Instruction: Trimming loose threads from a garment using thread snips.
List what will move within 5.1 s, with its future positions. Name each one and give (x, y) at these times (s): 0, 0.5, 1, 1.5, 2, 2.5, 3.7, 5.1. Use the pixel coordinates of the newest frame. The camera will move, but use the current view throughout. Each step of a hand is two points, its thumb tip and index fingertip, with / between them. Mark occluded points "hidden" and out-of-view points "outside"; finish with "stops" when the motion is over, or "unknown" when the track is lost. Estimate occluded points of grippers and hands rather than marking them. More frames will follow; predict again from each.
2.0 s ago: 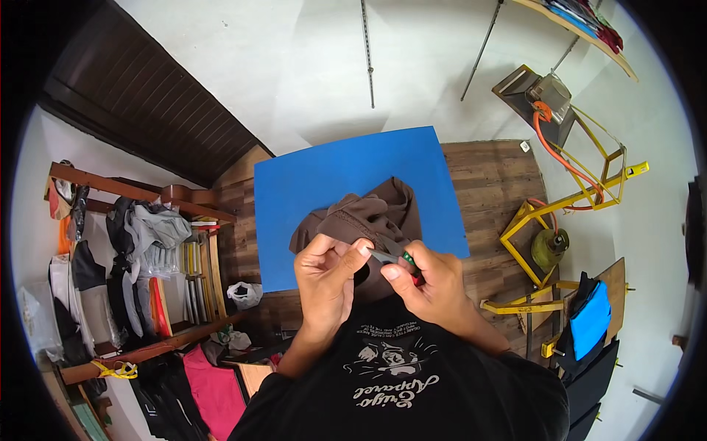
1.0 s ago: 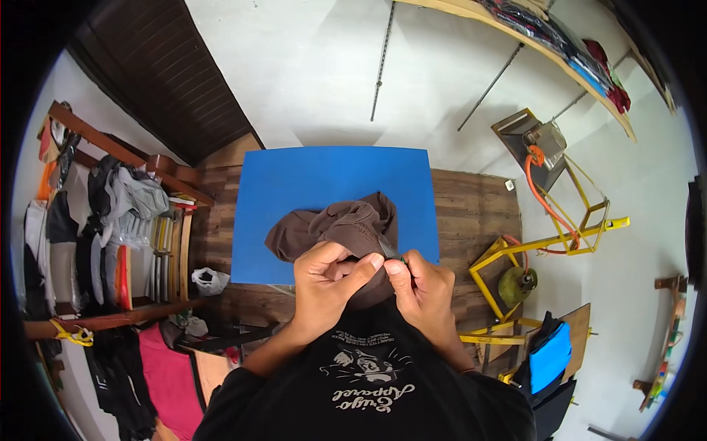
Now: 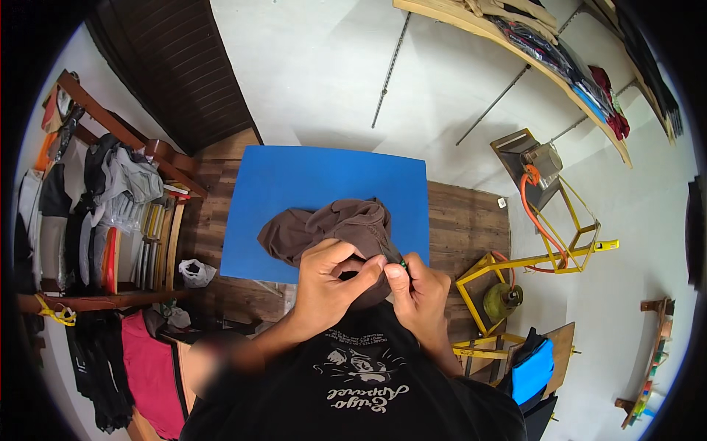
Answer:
brown garment: (331, 229) (334, 235) (330, 236) (334, 235) (339, 235) (334, 239) (316, 232) (343, 222)
red-handled thread snips: (399, 260) (396, 265) (394, 270) (396, 264) (401, 263) (395, 266) (381, 255) (393, 216)
left hand: (379, 263)/(374, 260) (382, 269)/(376, 268) (375, 271)/(367, 271) (382, 273)/(363, 278) (387, 277)/(369, 276) (382, 285)/(364, 282) (365, 258)/(336, 269) (321, 232)/(361, 225)
right hand: (384, 266)/(403, 281) (386, 271)/(402, 287) (378, 274)/(397, 286) (392, 270)/(406, 289) (400, 267)/(411, 286) (387, 274)/(402, 291) (371, 262)/(389, 280) (380, 225)/(379, 226)

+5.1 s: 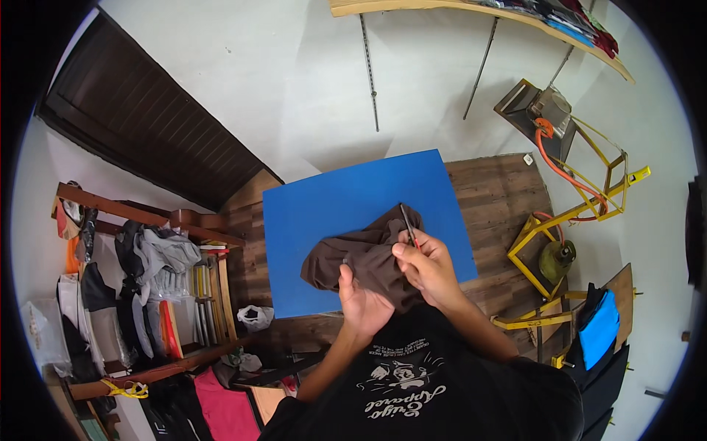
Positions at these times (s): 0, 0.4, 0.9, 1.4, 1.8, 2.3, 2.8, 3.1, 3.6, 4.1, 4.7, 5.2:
brown garment: (365, 251) (368, 252) (366, 264) (360, 272) (359, 267) (361, 270) stops
red-handled thread snips: (411, 232) (425, 229) (403, 292) (396, 291) (395, 283) (404, 282) (406, 283) (406, 279) (412, 274) (410, 277) (405, 286) (405, 277)
left hand: (347, 267)/(384, 247) (366, 276)/(389, 244) (352, 304)/(379, 267) (366, 302)/(362, 270) (362, 298)/(369, 281) (365, 310)/(376, 288) (370, 302)/(379, 282) (375, 284)/(383, 270) (381, 300)/(387, 276) (372, 324)/(380, 272) (373, 314)/(376, 281) (368, 298)/(365, 269)
right hand: (401, 244)/(401, 245) (412, 237)/(416, 239) (384, 301)/(413, 297) (380, 301)/(410, 304) (380, 290)/(409, 294) (388, 292)/(417, 292) (391, 293)/(420, 294) (393, 287)/(418, 289) (398, 282)/(424, 286) (393, 287)/(420, 289) (388, 295)/(419, 295) (386, 287)/(417, 290)

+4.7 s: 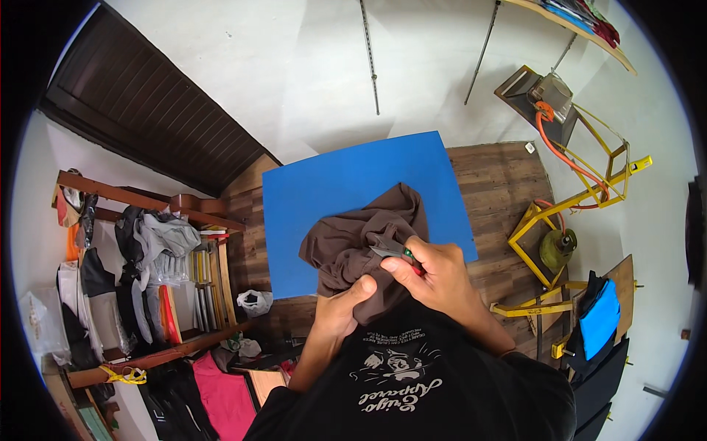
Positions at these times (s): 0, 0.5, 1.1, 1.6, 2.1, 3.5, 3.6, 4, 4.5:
brown garment: (359, 243) (361, 238) (367, 235) (371, 234) (371, 235) (368, 241) (366, 240) (357, 241) (300, 230)
red-handled thread snips: (402, 254) (401, 244) (415, 231) (420, 226) (421, 225) (411, 193) (405, 198) (392, 221) (399, 203)
left hand: (369, 283)/(373, 249) (364, 265)/(361, 236) (358, 265)/(360, 233) (360, 270)/(379, 235) (356, 273)/(378, 236) (355, 216)/(349, 206) (358, 217)/(351, 204) (363, 225)/(357, 206) (242, 218)/(235, 195)
right hand: (385, 262)/(416, 264) (383, 254)/(414, 259) (399, 237)/(426, 249) (406, 230)/(429, 247) (409, 230)/(432, 248) (401, 203)/(397, 216) (399, 207)/(393, 217) (382, 216)/(378, 221) (409, 165)/(397, 165)

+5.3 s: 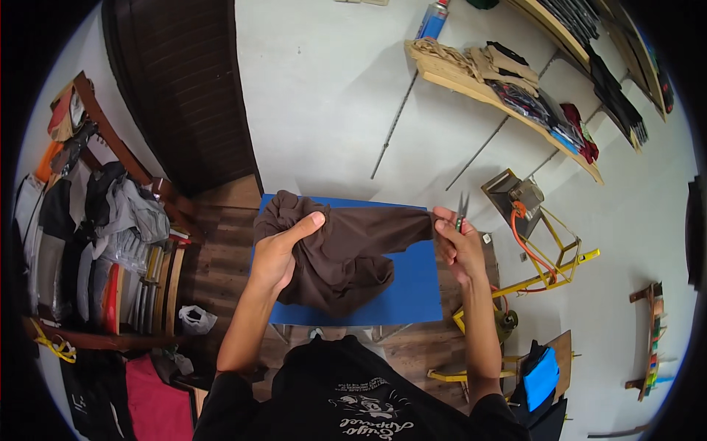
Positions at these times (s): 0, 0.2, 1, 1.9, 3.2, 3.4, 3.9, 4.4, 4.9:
brown garment: (334, 251) (330, 245) (368, 224) (347, 263) (396, 260) (381, 272) (381, 274) (356, 265) (340, 261)
red-handled thread snips: (460, 218) (474, 209) (531, 177) (402, 232) (475, 215) (431, 232) (428, 242) (392, 224) (375, 248)
left hand: (317, 220)/(315, 201) (313, 214)/(308, 201) (309, 200)/(323, 204) (327, 239)/(328, 232) (347, 287)/(329, 275) (349, 294)/(346, 252) (376, 285)/(358, 278) (326, 272)/(343, 262) (310, 257)/(332, 252)
right hand: (439, 223)/(436, 212) (447, 209)/(448, 203) (510, 171)/(515, 172) (389, 234)/(383, 227) (452, 215)/(452, 215) (410, 236)/(412, 234) (405, 248)/(407, 248) (374, 228)/(374, 234) (364, 258)/(376, 228)

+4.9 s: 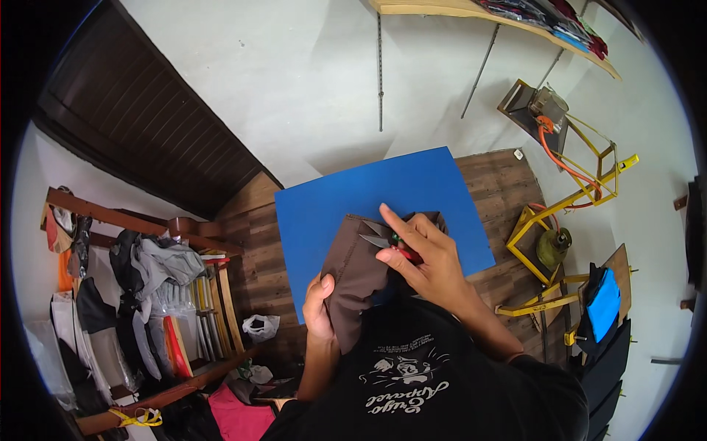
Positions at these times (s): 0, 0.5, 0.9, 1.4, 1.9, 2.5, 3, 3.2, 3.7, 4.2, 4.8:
brown garment: (359, 265) (373, 260) (375, 260) (380, 258) (379, 253) (390, 260) (377, 270) (375, 274) (382, 272) (384, 265) (388, 279)
red-handled thread snips: (392, 241) (407, 239) (407, 236) (410, 239) (404, 243) (429, 202) (416, 212) (404, 249) (406, 256) (404, 258) (403, 220)
left hand: (324, 275)/(349, 254) (336, 273)/(362, 251) (345, 277)/(369, 256) (353, 276)/(377, 259) (354, 269)/(377, 253) (369, 287)/(383, 264) (344, 303)/(369, 282) (344, 308)/(368, 285) (361, 308)/(382, 298) (363, 302)/(384, 285) (363, 312)/(384, 297)
right hand: (383, 257)/(386, 217) (395, 249)/(419, 248) (395, 246)/(420, 246) (397, 247)/(420, 249) (390, 254)/(417, 253) (408, 214)/(421, 228) (398, 221)/(412, 228) (399, 258)/(418, 259) (399, 264)/(420, 267) (395, 270)/(419, 268) (400, 226)/(401, 237)

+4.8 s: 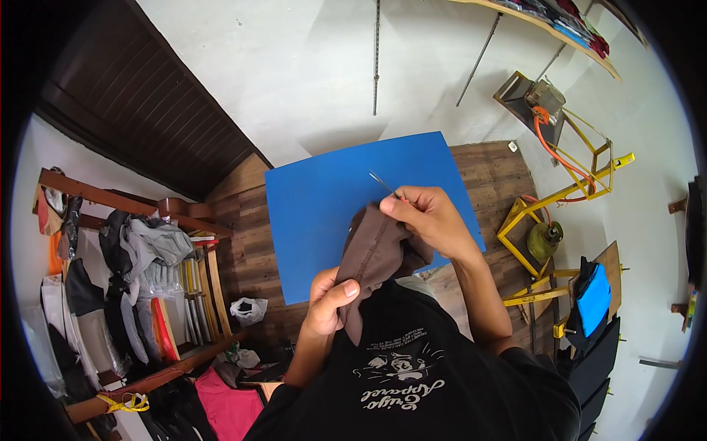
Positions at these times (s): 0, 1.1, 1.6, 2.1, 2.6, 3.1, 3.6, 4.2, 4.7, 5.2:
brown garment: (376, 251) (362, 235) (352, 235) (351, 231) (361, 247) (360, 255) (371, 236) (352, 230) (347, 246) (348, 255)
red-handled thread snips: (392, 192) (385, 219) (373, 226) (358, 240) (396, 234) (406, 178) (416, 153) (389, 209) (378, 233) (376, 249)
left hand: (348, 285)/(371, 271) (324, 268)/(356, 242) (317, 266)/(350, 242) (311, 266)/(343, 245) (319, 276)/(353, 250) (300, 270)/(337, 244) (320, 271)/(355, 227) (300, 273)/(336, 218) (304, 290)/(339, 224) (304, 301)/(339, 223)
right hand: (389, 197)/(390, 209) (374, 229)/(398, 234) (362, 235)/(389, 238) (349, 249)/(376, 250) (369, 248)/(391, 248) (391, 193)/(396, 204) (402, 162)/(404, 174) (380, 208)/(388, 210) (366, 239)/(384, 243) (361, 259)/(384, 262)

